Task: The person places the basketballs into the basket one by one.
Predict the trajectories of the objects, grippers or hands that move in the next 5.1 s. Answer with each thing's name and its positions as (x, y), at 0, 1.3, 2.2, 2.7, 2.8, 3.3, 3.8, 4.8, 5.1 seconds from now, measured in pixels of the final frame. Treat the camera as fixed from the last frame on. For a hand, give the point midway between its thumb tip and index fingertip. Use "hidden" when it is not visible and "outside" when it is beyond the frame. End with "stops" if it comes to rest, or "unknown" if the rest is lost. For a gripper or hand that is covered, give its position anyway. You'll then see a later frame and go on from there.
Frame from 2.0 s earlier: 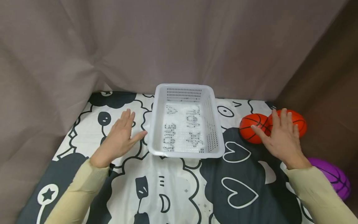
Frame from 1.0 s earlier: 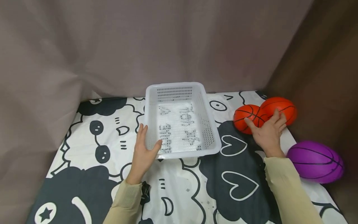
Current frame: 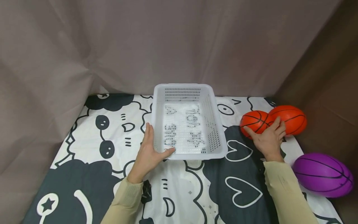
small orange basketball: (256, 124) (259, 125) (263, 117) (252, 114) (249, 114) (240, 114) (232, 118) (214, 123) (206, 127)
right hand: (267, 121) (270, 122) (275, 115) (263, 111) (260, 111) (249, 113) (243, 116) (223, 122) (214, 126)

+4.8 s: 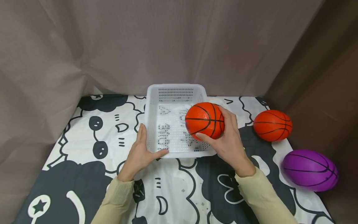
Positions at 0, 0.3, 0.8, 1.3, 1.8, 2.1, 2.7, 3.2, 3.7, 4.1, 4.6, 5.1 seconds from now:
small orange basketball: (205, 121) (197, 125) (191, 131) (187, 133) (186, 134) stops
right hand: (213, 120) (205, 124) (198, 130) (195, 132) (193, 133) (191, 133) (191, 134) (204, 126) (262, 111) (282, 111) (285, 114) (287, 116)

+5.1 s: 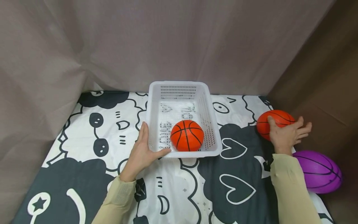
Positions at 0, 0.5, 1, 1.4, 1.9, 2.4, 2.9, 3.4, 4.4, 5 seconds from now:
larger orange basketball: (276, 125) (274, 125) (272, 125) (271, 125) (271, 125) (272, 126) (271, 128) (272, 125) (256, 117) (239, 121)
right hand: (291, 117) (288, 119) (284, 119) (281, 120) (280, 120) (282, 122) (283, 123) (284, 120) (267, 112) (249, 117)

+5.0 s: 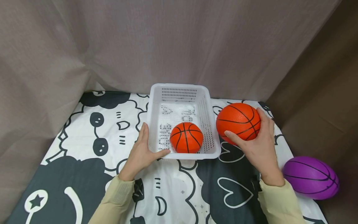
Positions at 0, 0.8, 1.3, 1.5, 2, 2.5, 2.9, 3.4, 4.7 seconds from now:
larger orange basketball: (238, 124) (231, 127) (222, 129) (217, 130) (209, 129) (204, 126) (200, 122) (196, 123) (198, 134)
right hand: (248, 120) (237, 124) (227, 127) (222, 128) (216, 127) (213, 125) (212, 124) (216, 126) (227, 130)

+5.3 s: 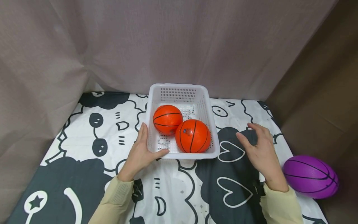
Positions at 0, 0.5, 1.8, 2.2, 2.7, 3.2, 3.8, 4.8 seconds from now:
purple basketball: (310, 177) (310, 177) (310, 177) (307, 176) (306, 175) (301, 167) (268, 132) (219, 100)
right hand: (249, 129) (291, 135) (319, 161) (312, 163) (308, 162) (309, 155) (278, 122) (225, 93)

